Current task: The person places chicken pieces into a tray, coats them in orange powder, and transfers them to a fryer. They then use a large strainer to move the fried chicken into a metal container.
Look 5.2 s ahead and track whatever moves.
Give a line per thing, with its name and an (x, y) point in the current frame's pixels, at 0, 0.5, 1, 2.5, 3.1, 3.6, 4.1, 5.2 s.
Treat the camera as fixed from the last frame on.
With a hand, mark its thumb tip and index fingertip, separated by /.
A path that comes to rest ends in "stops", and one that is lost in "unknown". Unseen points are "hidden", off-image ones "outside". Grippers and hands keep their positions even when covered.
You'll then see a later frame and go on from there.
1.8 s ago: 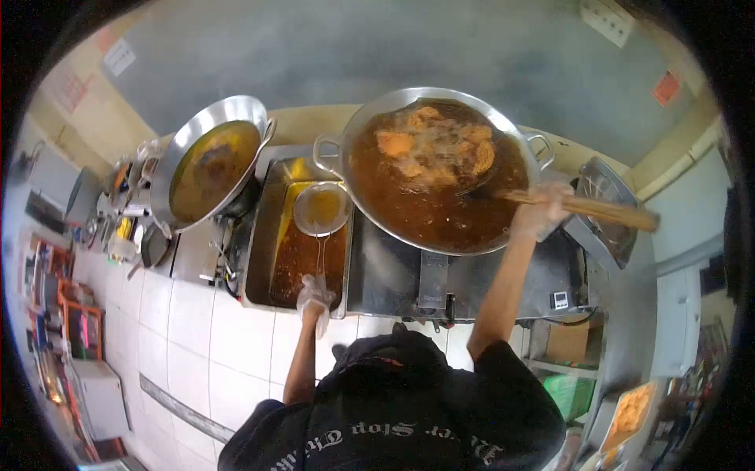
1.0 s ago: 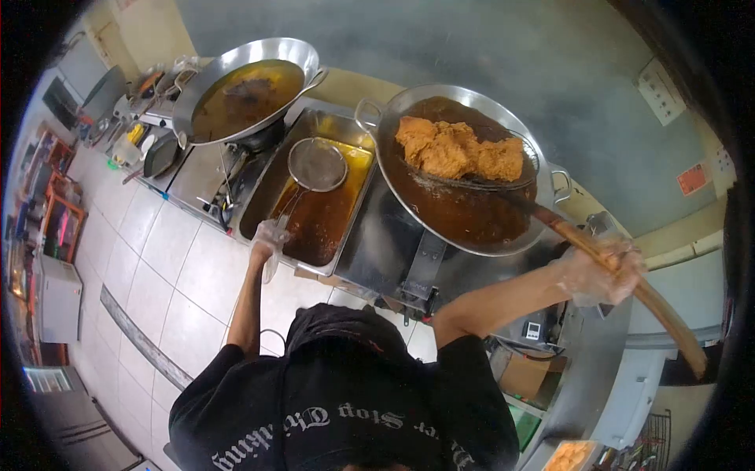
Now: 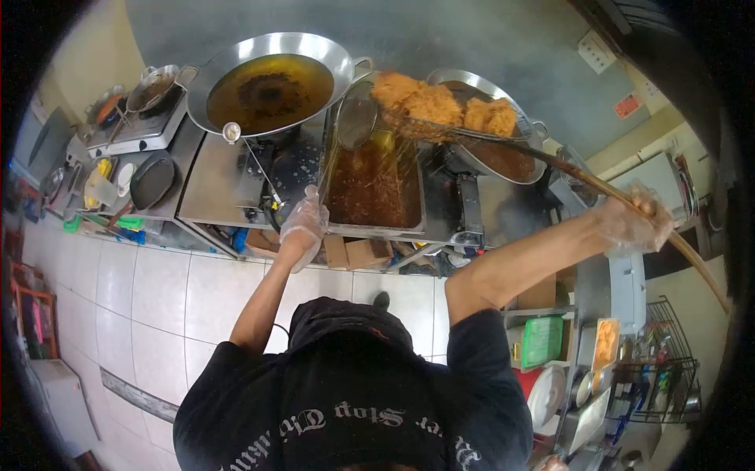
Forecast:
large wire strainer with wooden handle: (531, 153) (450, 181) (397, 233) hidden (331, 270) stops
batch of fried chicken pieces: (439, 106) (378, 163) (365, 181) hidden (357, 212) stops
small round metal mesh skimmer: (350, 132) (335, 120) (361, 99) hidden (545, 144) (512, 142) (501, 152) (422, 211)
deep rectangular steel tray: (374, 177) (374, 177) (374, 177) (374, 177) (374, 177) (374, 171) (377, 195) (368, 208)
left hand: (323, 208)/(314, 194) (290, 221)/(290, 202) (313, 193)/(310, 181) (304, 256)/(308, 258) (394, 247)/(390, 244) (389, 234)/(389, 235) (378, 267)/(378, 265) (339, 271)/(340, 271)
right hand: (660, 204)/(653, 217) (572, 184)/(557, 197) (446, 273)/(447, 272) (537, 127)/(531, 126) (554, 186)/(555, 177) (532, 165)/(533, 171) (536, 181)/(531, 187) (473, 211)/(472, 203)

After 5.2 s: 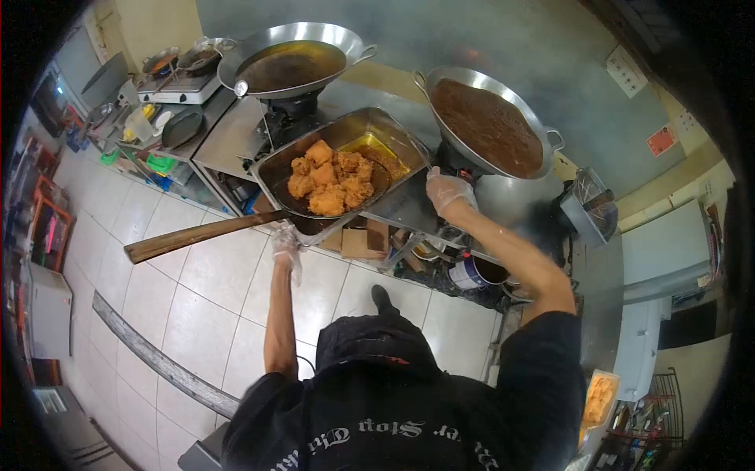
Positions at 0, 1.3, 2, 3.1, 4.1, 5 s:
small round metal mesh skimmer: (383, 177) (536, 148) (491, 146) (408, 161) (538, 125) (482, 129)
deep rectangular steel tray: (340, 174) (350, 172) (355, 169) (349, 174) (355, 175) (362, 170)
right hand: (440, 185)/(441, 178) (559, 194)/(560, 191) (544, 174)/(543, 188) (456, 190)/(455, 179) (561, 178)/(561, 182) (527, 148)/(526, 159)

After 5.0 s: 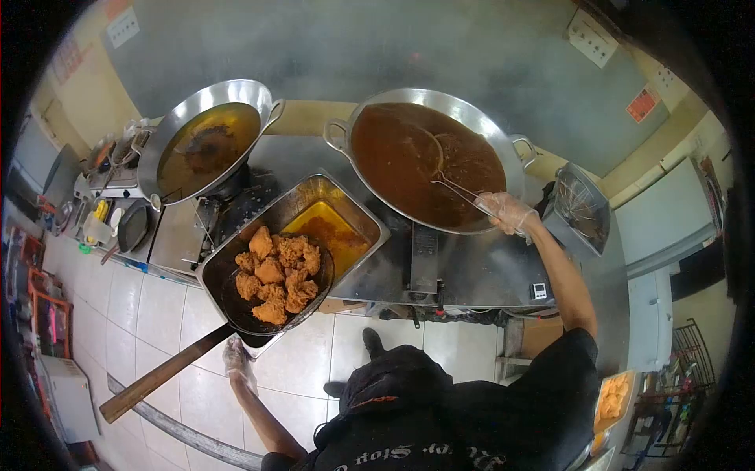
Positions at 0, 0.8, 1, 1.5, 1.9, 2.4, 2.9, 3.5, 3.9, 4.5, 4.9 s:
small round metal mesh skimmer: (427, 167) (420, 181) (382, 195) (340, 247) (345, 220) (319, 200) stops
deep rectangular steel tray: (295, 259) (289, 261) (290, 259) (286, 265) (291, 263) (287, 254) (288, 238) stops
dial thermometer with long probe: (204, 244) (204, 244) (204, 244) (204, 244) (204, 244) (204, 244) (204, 244) (215, 244) (190, 251) (163, 349) (281, 418)
left hand: (237, 334)/(240, 335) (237, 333)/(242, 335) (243, 331)/(245, 328) (238, 330)/(242, 332) (249, 331)/(251, 336) (273, 330)/(281, 333) (212, 290)/(213, 292) (234, 256)/(233, 252) (180, 252)/(178, 246) (155, 355)/(152, 345) (269, 421)/(263, 419)
right hand: (483, 197)/(484, 208) (485, 262)/(477, 262) (449, 301)/(442, 288) (389, 283)/(391, 274) (372, 277)/(374, 277) (362, 253)/(340, 253) (339, 326)/(324, 328) (301, 403)/(295, 406) (254, 387)/(255, 388) (165, 367)/(148, 348) (265, 434)/(265, 426)

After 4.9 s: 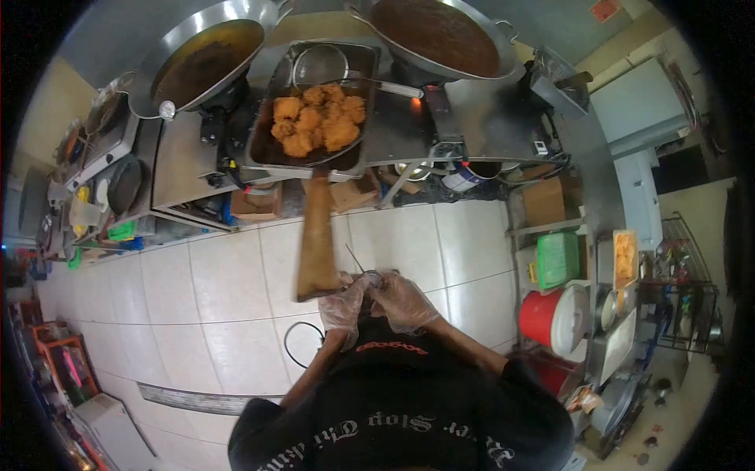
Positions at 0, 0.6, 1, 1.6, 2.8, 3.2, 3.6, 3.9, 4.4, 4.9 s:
dial thermometer with long probe: (370, 277) (544, 208) (513, 101) (476, 63) (476, 75) stops
small metal saucepan with black handle: hidden (412, 175) (412, 175) (412, 175) (412, 175) (412, 175) (411, 164) (417, 160) (441, 171) (451, 175)
left hand: (365, 277)/(357, 280) (518, 221)/(520, 209) (364, 203)/(359, 197) (266, 166)/(260, 167) (381, 211)/(375, 211) (434, 205)/(421, 209) (416, 209)/(408, 210) (411, 236)/(404, 238) (396, 233)/(387, 233) (381, 253)/(377, 251)
right hand: (370, 289)/(365, 283) (530, 206)/(532, 202) (509, 99)/(510, 106) (468, 64)/(484, 66) (475, 233)/(463, 242) (458, 227)/(456, 235) (443, 191)/(444, 190) (435, 183)/(433, 185) (452, 184)/(448, 191) (456, 204)/(456, 204)

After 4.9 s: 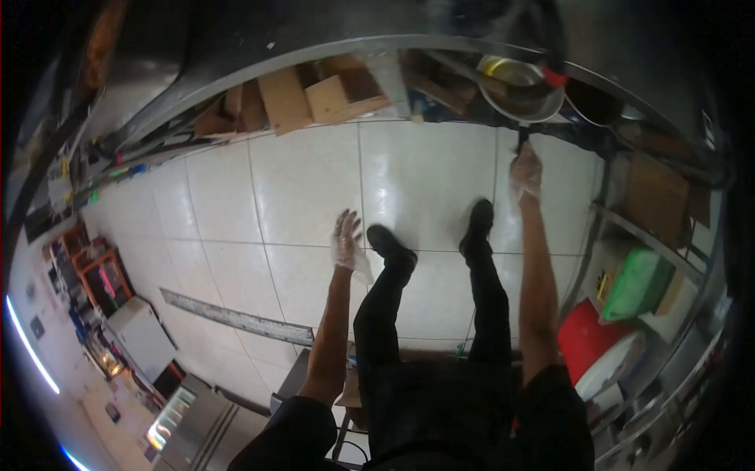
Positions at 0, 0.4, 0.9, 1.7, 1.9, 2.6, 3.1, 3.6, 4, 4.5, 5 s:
small metal saucepan with black handle: (521, 89) (620, 191) (633, 218) hidden hidden hidden hidden hidden hidden hidden hidden
left hand: (346, 218)/(348, 206) (372, 208)/(374, 200) (513, 207)/(521, 195) (235, 319)/(230, 307) (217, 312)/(215, 301) (210, 339)/(213, 334) (264, 334)/(265, 330) (240, 337)/(235, 330) (218, 325)/(217, 318) (204, 287)/(204, 279) (196, 284)/(196, 275)
right hand: (518, 149)/(520, 149) (579, 240)/(564, 245) (588, 263)/(578, 262) unknown

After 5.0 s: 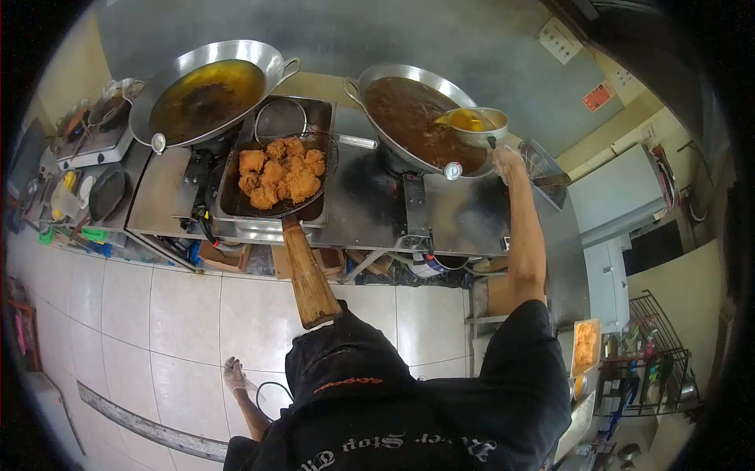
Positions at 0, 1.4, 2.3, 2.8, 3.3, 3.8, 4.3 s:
small metal saucepan with black handle: (477, 126) (351, 25) (208, 84) (229, 14) outside (463, 108) (498, 115)
left hand: (236, 358)/(232, 353) (253, 362)/(248, 357) (306, 404)/(300, 403) (266, 389)/(261, 387) (257, 375)/(252, 370) (236, 354)/(234, 348) (247, 373)/(244, 367)
right hand: (493, 142)/(489, 149) (374, 44)/(378, 56) (232, 76)/(227, 90) (256, 13)/(252, 22) (412, 15)/(401, 17) (483, 120)/(473, 130) (509, 149)/(512, 150)

